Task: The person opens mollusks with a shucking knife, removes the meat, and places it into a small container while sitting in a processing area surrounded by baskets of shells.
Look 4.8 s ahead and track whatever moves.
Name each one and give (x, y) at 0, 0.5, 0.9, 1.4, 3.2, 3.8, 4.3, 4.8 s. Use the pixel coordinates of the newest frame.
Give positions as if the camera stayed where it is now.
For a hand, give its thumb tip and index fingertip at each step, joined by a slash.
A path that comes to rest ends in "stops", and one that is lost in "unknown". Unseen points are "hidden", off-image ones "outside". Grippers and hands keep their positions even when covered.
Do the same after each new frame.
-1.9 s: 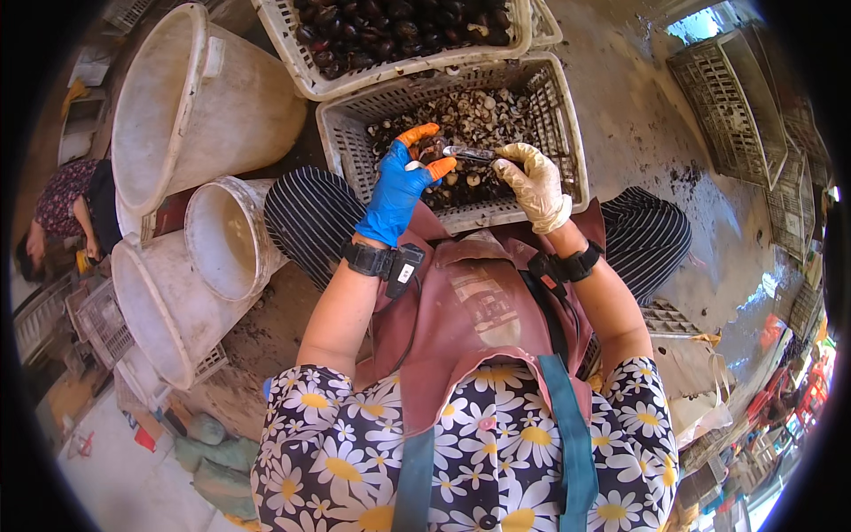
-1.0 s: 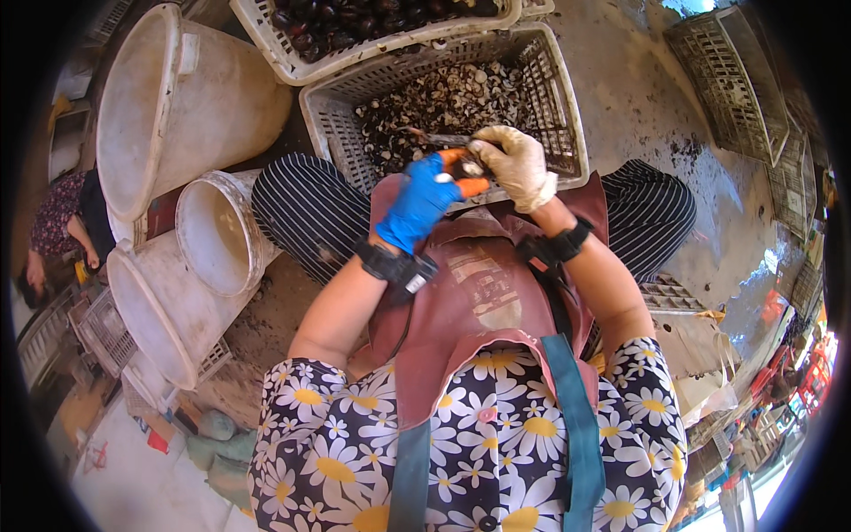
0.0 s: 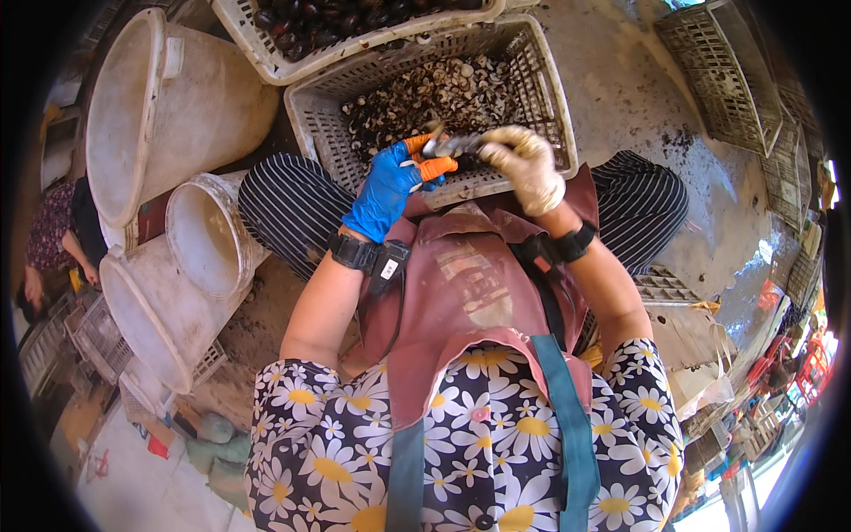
small metal peeling knife: (465, 144) (445, 167) (452, 161) (464, 151) (456, 145) (471, 148) (446, 152) (470, 156)
round water chestnut: (433, 149) (442, 161) (446, 168) (443, 164) (428, 160) (424, 156) (442, 171) (428, 169)
left hand: (445, 163)/(448, 142) (456, 175)/(453, 149) (460, 184)/(457, 158) (459, 185)/(454, 158) (446, 175)/(442, 152) (443, 177)/(435, 144) (453, 194)/(453, 162) (441, 191)/(442, 157)
right hand: (482, 151)/(483, 141) (468, 168)/(469, 156) (475, 165)/(476, 151) (481, 157)/(482, 144) (475, 149)/(477, 144) (495, 149)/(497, 136) (472, 155)/(471, 146) (499, 156)/(497, 141)

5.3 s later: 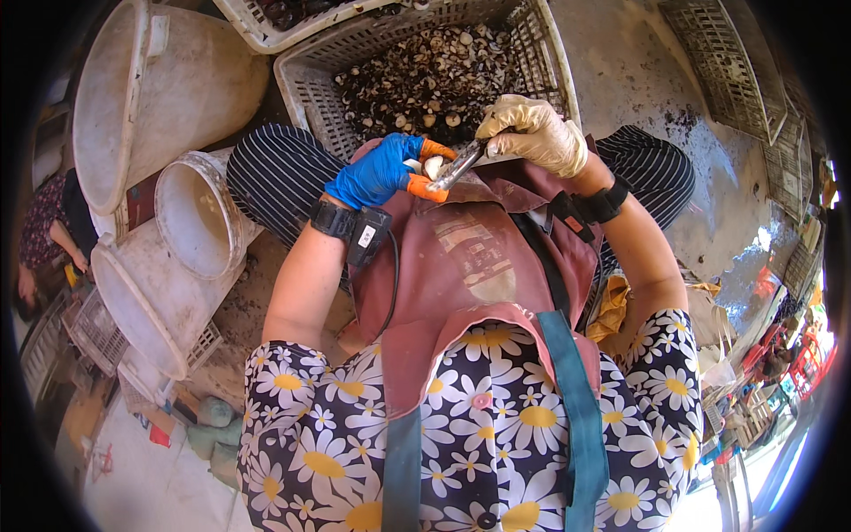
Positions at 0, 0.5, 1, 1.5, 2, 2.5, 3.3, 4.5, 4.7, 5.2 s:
small metal peeling knife: (461, 162) (473, 111) (450, 104) (469, 78) (467, 105) (479, 102) (452, 121) (476, 106) (455, 121) (479, 107)
round water chestnut: (435, 166) (429, 120) (420, 108) (429, 111) (438, 124) (437, 126) (443, 127) (445, 130) (445, 128) (456, 134)
peeled white water chestnut: (412, 165) (400, 134) (398, 126) (411, 144) (420, 153) (417, 159) (422, 159) (422, 160) (427, 159) (433, 165)
left hand: (443, 197)/(455, 164) (443, 145)/(441, 107) (450, 133)/(436, 102) (437, 128)/(442, 85) (439, 123)/(443, 105) (440, 133)/(442, 109) (441, 142)/(447, 118) (448, 129)/(456, 113) (450, 130)/(453, 116) (458, 139)/(423, 100)
right hand: (492, 148)/(485, 133) (496, 121)/(498, 111) (470, 113)/(471, 106) (489, 93)/(490, 86) (490, 114)/(491, 106) (498, 113)/(503, 103) (480, 120)/(482, 109) (493, 115)/(495, 106) (488, 119)/(488, 110) (495, 117)/(497, 112)

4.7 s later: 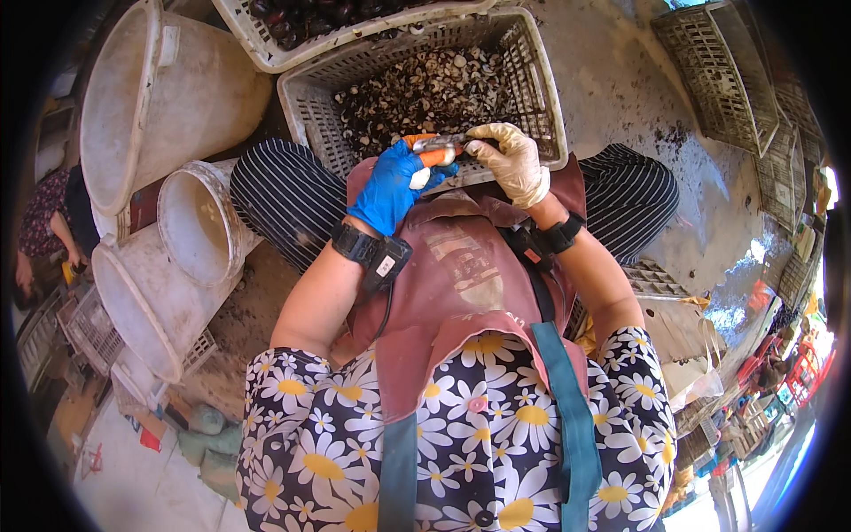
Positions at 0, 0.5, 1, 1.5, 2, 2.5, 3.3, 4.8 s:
small metal peeling knife: (447, 142) (470, 129) (487, 83) (531, 68) (544, 17) (474, 0) (516, 70) (458, 123)
round water chestnut: (436, 149) (447, 155) (412, 123) hidden hidden hidden (419, 134) (432, 133)
peeled white water chestnut: (419, 178) (425, 184) (394, 151) (405, 158) (419, 166) (439, 179) (394, 173) (416, 169)
left hand: (441, 151)/(444, 137) (448, 159)/(417, 121) (420, 125)/(427, 102) (444, 461)/(483, 451) (443, 289)/(489, 280) (497, 163)/(515, 162) (421, 139)/(438, 107) (421, 135)/(431, 117)
right hand: (478, 141)/(478, 132) (485, 138)/(487, 133) (495, 110)/(495, 89) (522, 87)/(519, 69) (536, 39)/(534, 26) (480, 26)/(471, 15) (535, 95)/(525, 90) (480, 134)/(482, 120)

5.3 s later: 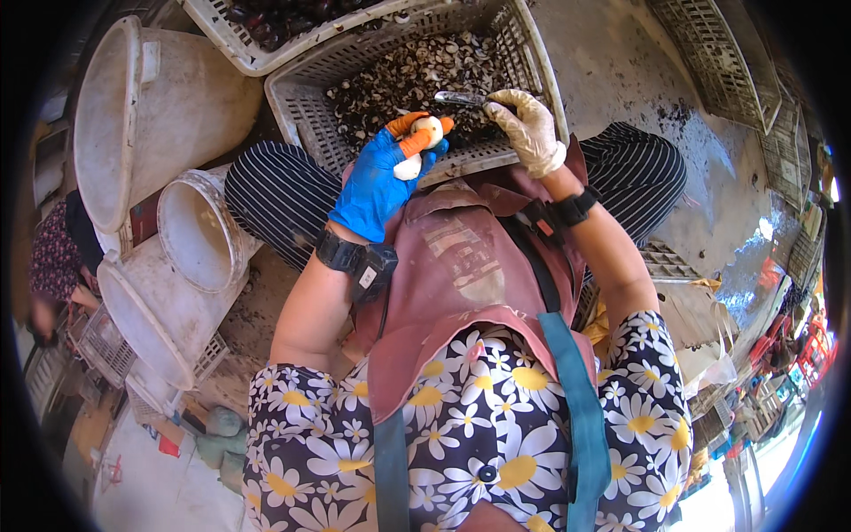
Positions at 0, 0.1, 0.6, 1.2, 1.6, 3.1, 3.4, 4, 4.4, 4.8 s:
small metal peeling knife: (465, 100) (444, 111) (458, 110) (462, 110) (450, 126) (466, 108) (467, 98) (462, 95) (439, 70) (419, 115)
round water chestnut: (427, 132) (423, 131) (425, 138) (425, 139) (425, 139) (426, 140) (388, 142) (363, 110) (347, 89) hidden
round water chestnut: hidden hidden hidden hidden hidden hidden hidden (320, 7) (353, 54) (409, 110)
peeled white water chestnut: (408, 166) (405, 167) (406, 171) (409, 176) (408, 175) (411, 174) (383, 162) (358, 127) (341, 103) (380, 125)
left hand: (420, 131)/(429, 112) (420, 134)/(428, 111) (422, 138)/(430, 126) (419, 137)/(427, 116) (418, 142)/(430, 122) (426, 143)/(430, 118) (369, 111)/(388, 115) (328, 15)/outside (351, 65)/(354, 38) (422, 128)/(418, 95)
right hand: (480, 111)/(480, 101) (473, 120)/(472, 107) (480, 119)/(479, 111) (480, 123)/(479, 114) (477, 130)/(477, 122) (489, 118)/(493, 111) (487, 111)/(485, 107) (485, 106)/(482, 102) (462, 84)/(457, 84) (447, 118)/(449, 106)

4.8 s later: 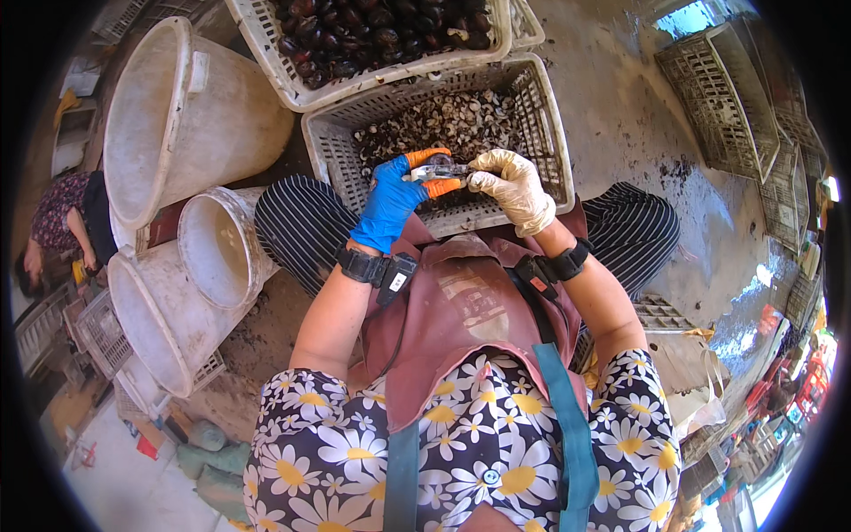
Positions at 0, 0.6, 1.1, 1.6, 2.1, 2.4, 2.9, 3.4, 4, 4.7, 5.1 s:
small metal peeling knife: (445, 172) (454, 184) (474, 179) (468, 182) (466, 183) (444, 174) (429, 165) (470, 183) (471, 194) (453, 178) (457, 181)
round water chestnut: (437, 166) (449, 194) (435, 183) (436, 189) (432, 186) (452, 195) (443, 184) (427, 179) (435, 199) (436, 188) (441, 190)
peeled white water chestnut: (411, 177) (427, 199) (414, 193) (416, 198) (411, 195) (430, 202) (427, 191) (408, 194) (415, 206) (418, 200) (422, 198)
left hand: (448, 184)/(447, 153) (461, 212)/(459, 183) (451, 200)/(444, 170) (451, 205)/(446, 179) (447, 204)/(442, 172) (466, 216)/(461, 183) (455, 202)/(445, 177) (442, 196)/(434, 162) (447, 216)/(447, 188) (453, 206)/(450, 178) (455, 208)/(452, 181)
right hand: (470, 178)/(472, 166) (478, 188)/(481, 181) (498, 185)/(501, 174) (485, 188)/(488, 178) (495, 182)/(497, 172) (468, 182)/(466, 178) (452, 175)/(451, 173) (491, 193)/(493, 188) (489, 195)/(492, 189) (472, 185)/(475, 179) (477, 188)/(479, 181)

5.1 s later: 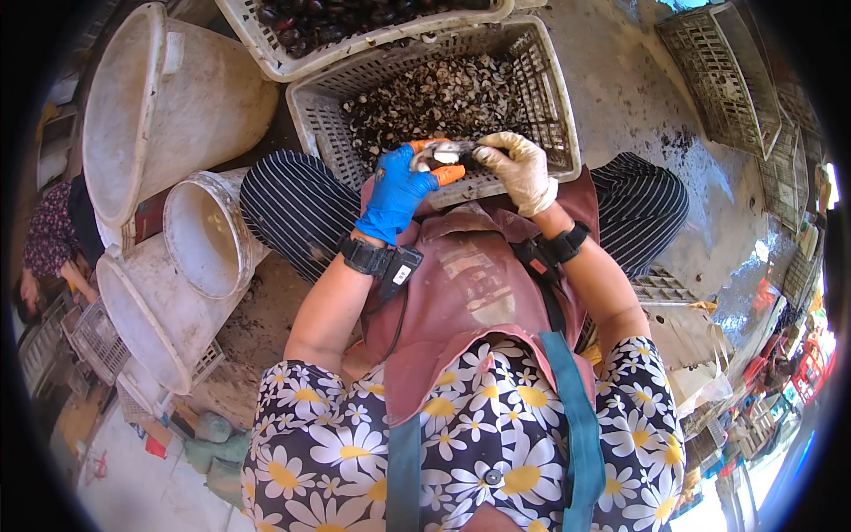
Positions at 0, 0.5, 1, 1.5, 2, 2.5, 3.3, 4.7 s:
small metal peeling knife: (459, 148) (453, 143) (479, 131) (466, 142) (458, 150) (484, 139) (472, 149) (475, 138)
peeled white water chestnut: (422, 166) (420, 191) (420, 198) (417, 198) (420, 198) (418, 204) (422, 207) (427, 199)
left hand: (458, 175)/(454, 147) (437, 161)/(440, 127) (438, 159)/(444, 136) (434, 167)/(443, 145) (440, 185)/(446, 161) (437, 173)/(444, 154) (438, 173)/(450, 156) (434, 161)/(450, 150)
right hand: (480, 155)/(482, 147) (480, 150)/(480, 138) (497, 139)/(498, 133) (486, 150)/(488, 141) (484, 156)/(487, 144) (494, 146)/(496, 138) (491, 154)/(493, 146) (494, 148)/(495, 142)

